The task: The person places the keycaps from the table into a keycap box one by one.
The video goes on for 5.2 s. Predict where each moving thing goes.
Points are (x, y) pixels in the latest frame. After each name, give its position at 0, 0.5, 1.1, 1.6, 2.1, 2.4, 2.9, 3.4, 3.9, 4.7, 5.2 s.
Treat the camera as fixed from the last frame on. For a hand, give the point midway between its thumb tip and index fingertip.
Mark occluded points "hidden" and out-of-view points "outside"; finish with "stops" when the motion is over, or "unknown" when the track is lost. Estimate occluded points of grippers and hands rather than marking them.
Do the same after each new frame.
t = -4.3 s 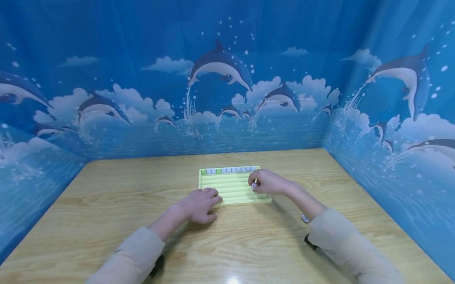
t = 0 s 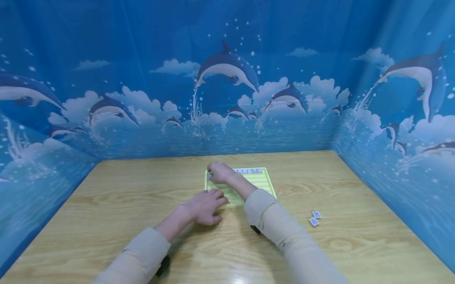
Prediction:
small pale lavender keycap: (316, 215) (316, 215) (316, 215) (316, 215) (316, 215) (316, 215) (313, 214) (311, 214) (310, 210) (288, 195) (254, 186)
right hand: (208, 175) (223, 170) (246, 180) (265, 190) (297, 207) (310, 218) (311, 217) (310, 218) (308, 214) (285, 198) (251, 188)

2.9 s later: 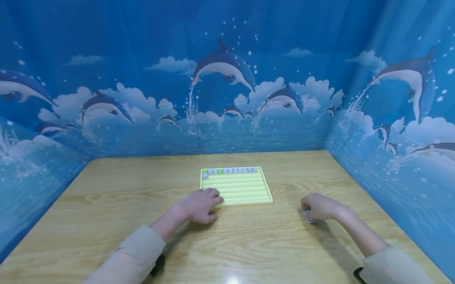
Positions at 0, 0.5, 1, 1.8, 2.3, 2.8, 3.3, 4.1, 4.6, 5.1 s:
small pale lavender keycap: (307, 213) (306, 212) (305, 208) (283, 194) (249, 185) (242, 185) (236, 180) (228, 175) (224, 177) (219, 173)
right hand: (305, 216) (304, 216) (303, 213) (280, 197) (247, 187) (239, 187) (233, 182) (224, 178) (221, 178) (216, 174)

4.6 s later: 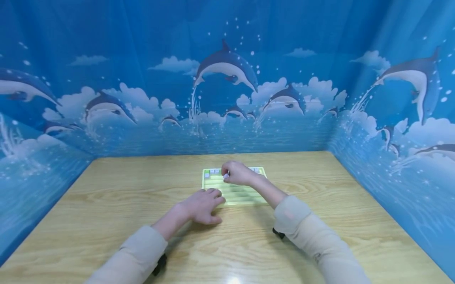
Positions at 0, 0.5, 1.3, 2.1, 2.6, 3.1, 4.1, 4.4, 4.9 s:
small pale lavender keycap: (226, 177) (221, 173) (214, 175) stops
right hand: (223, 178) (218, 174) (213, 176) (213, 177) (211, 177) (210, 176) (241, 185) (250, 187) (266, 193)

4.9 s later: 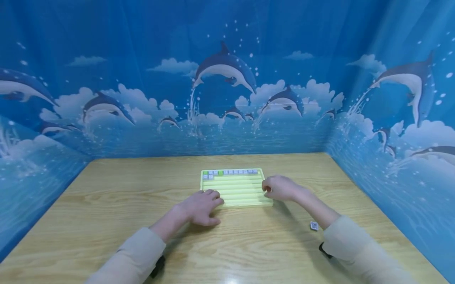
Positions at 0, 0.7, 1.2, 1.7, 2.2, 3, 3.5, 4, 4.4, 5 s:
small pale lavender keycap: (314, 226) (314, 226) (314, 226) (308, 219) (301, 213) (288, 199) (281, 195) (276, 193) (271, 191) (264, 184)
right hand: (265, 194) (290, 206) (303, 223) (305, 222) (300, 215) (289, 200) (279, 195) (273, 194) (269, 193) (263, 184)

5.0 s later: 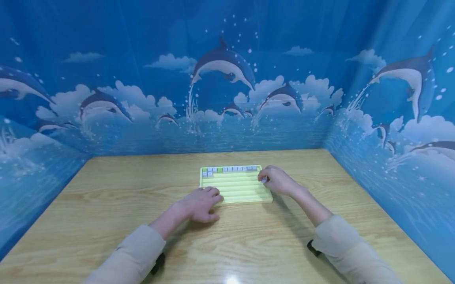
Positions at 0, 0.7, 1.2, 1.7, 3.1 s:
small pale lavender keycap: (264, 181) (252, 176) (236, 173) (226, 171) hidden
right hand: (262, 182) (249, 177) (234, 174) (224, 174) unknown

